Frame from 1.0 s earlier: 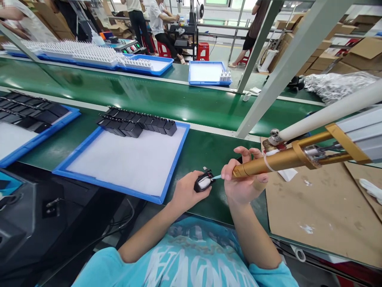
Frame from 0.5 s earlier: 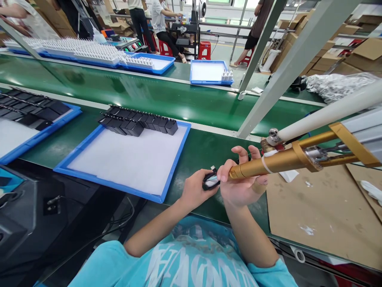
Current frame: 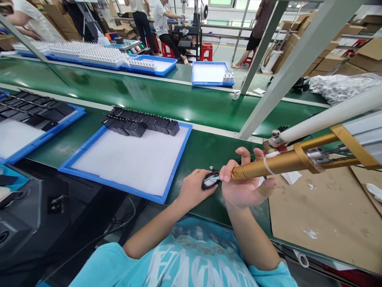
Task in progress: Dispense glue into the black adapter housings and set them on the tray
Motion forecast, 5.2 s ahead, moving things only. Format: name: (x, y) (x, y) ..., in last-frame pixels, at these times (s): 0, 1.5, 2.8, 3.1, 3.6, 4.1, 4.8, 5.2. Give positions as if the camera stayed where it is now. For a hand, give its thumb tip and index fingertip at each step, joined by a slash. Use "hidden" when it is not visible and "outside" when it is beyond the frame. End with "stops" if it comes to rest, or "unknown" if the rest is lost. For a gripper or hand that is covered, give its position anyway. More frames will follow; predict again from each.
gold and silver glue dispenser: (308, 156) (318, 161) (322, 160) (316, 160) (315, 160) (315, 160) (320, 158) (315, 157)
black adapter housing: (211, 180) hidden (176, 166) (147, 135) stops
black adapter housing: hidden hidden (226, 114) (226, 114) (226, 114) (215, 111) (210, 186) (209, 186)
left hand: (214, 185)/(212, 176) (216, 183)/(218, 179) (173, 157)/(180, 152) (158, 136)/(158, 132) (168, 121)/(163, 111) (212, 123)/(208, 112) (205, 193)/(206, 173) (204, 185)/(205, 176)
right hand: (278, 177)/(256, 152) (286, 175)/(274, 160) (290, 179)/(275, 158) (289, 177)/(274, 157) (286, 177)/(275, 158) (284, 177)/(274, 159) (284, 176)/(275, 159) (281, 175)/(270, 154)

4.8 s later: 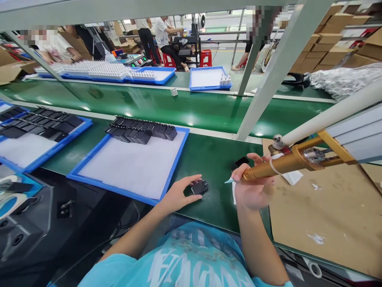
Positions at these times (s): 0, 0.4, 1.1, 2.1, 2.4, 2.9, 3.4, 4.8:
gold and silver glue dispenser: (306, 156) (299, 155) (298, 163) (286, 158) (289, 154) (298, 155) stops
left hand: (200, 196)/(202, 176) (200, 188)/(201, 178) (209, 196)/(206, 181) (213, 191)/(211, 180) (209, 188)/(205, 179) (205, 178)/(208, 169) (207, 185)/(214, 176) (211, 190)/(216, 172)
right hand: (272, 176)/(263, 158) (267, 175)/(257, 154) (262, 183)/(243, 169) (251, 181)/(237, 158) (253, 179)/(241, 154) (263, 177)/(252, 158) (264, 175)/(254, 161) (268, 176)/(261, 161)

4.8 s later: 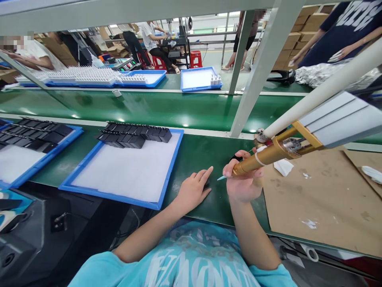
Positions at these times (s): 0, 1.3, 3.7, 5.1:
gold and silver glue dispenser: (284, 146) (285, 151) (294, 149) (306, 113)
black adapter housing: hidden (166, 163) (144, 141) (144, 141)
left hand: (209, 188)/(213, 170) (164, 158)/(165, 150) (136, 133)/(132, 148) (200, 135)/(201, 132)
right hand: (259, 168)/(251, 155) (260, 171)/(255, 154) (258, 165)/(256, 155) (254, 161)/(273, 144)

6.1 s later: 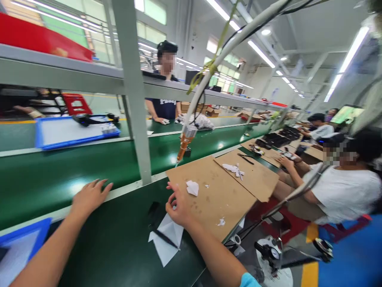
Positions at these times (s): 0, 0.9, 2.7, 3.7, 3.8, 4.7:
gold and silver glue dispenser: (186, 140) (186, 140) (186, 140) (186, 140) (186, 140) (181, 154)
left hand: (109, 185)/(107, 182) (111, 188)/(97, 187) (155, 168)/(152, 157) outside outside outside
right hand: (169, 206)/(168, 184) (163, 212)/(156, 210) (168, 208)/(160, 206) unknown

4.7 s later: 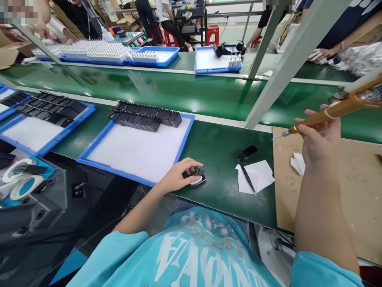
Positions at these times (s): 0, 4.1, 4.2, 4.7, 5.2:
gold and silver glue dispenser: (358, 100) outside outside hidden hidden
black adapter housing: (197, 178) (195, 184) (194, 182) (208, 182) (210, 184)
left hand: (199, 177)/(203, 167) (198, 192)/(193, 166) (199, 190)/(196, 172) (212, 188)/(210, 176) (215, 191)/(212, 178)
right hand: (296, 125)/(318, 109) (302, 176)/(324, 158) (306, 175)/(324, 155) (294, 186)/(267, 153) (295, 185)/(262, 162)

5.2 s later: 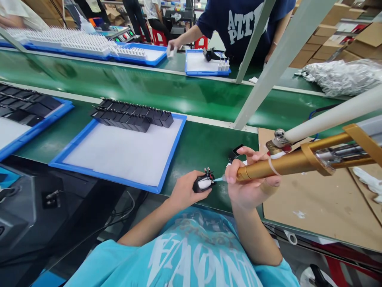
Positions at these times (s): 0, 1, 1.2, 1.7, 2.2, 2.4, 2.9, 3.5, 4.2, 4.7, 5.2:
gold and silver glue dispenser: (318, 158) (310, 155) (309, 156) (321, 152) (327, 150) stops
black adapter housing: (204, 183) (211, 181) (211, 180) (194, 162) (196, 162) (199, 163) (196, 158) (195, 162) (198, 164) (199, 166) (201, 167)
left hand: (209, 189)/(205, 177) (216, 186)/(213, 173) (216, 185)/(213, 173) (190, 152)/(200, 161) (191, 153)/(205, 162) (193, 153)/(207, 162) (190, 152)/(203, 156) (190, 152)/(203, 163) (206, 171)/(204, 157) (205, 166)/(202, 159) (200, 171)/(208, 154)
right hand: (281, 176)/(253, 158) (274, 174)/(248, 151) (276, 176)/(248, 151) (294, 172)/(272, 148) (300, 168)/(282, 147) (301, 168)/(283, 148) (298, 169)/(284, 148) (296, 169)/(282, 150) (295, 170)/(280, 152) (295, 172)/(281, 153) (292, 169)/(282, 153)

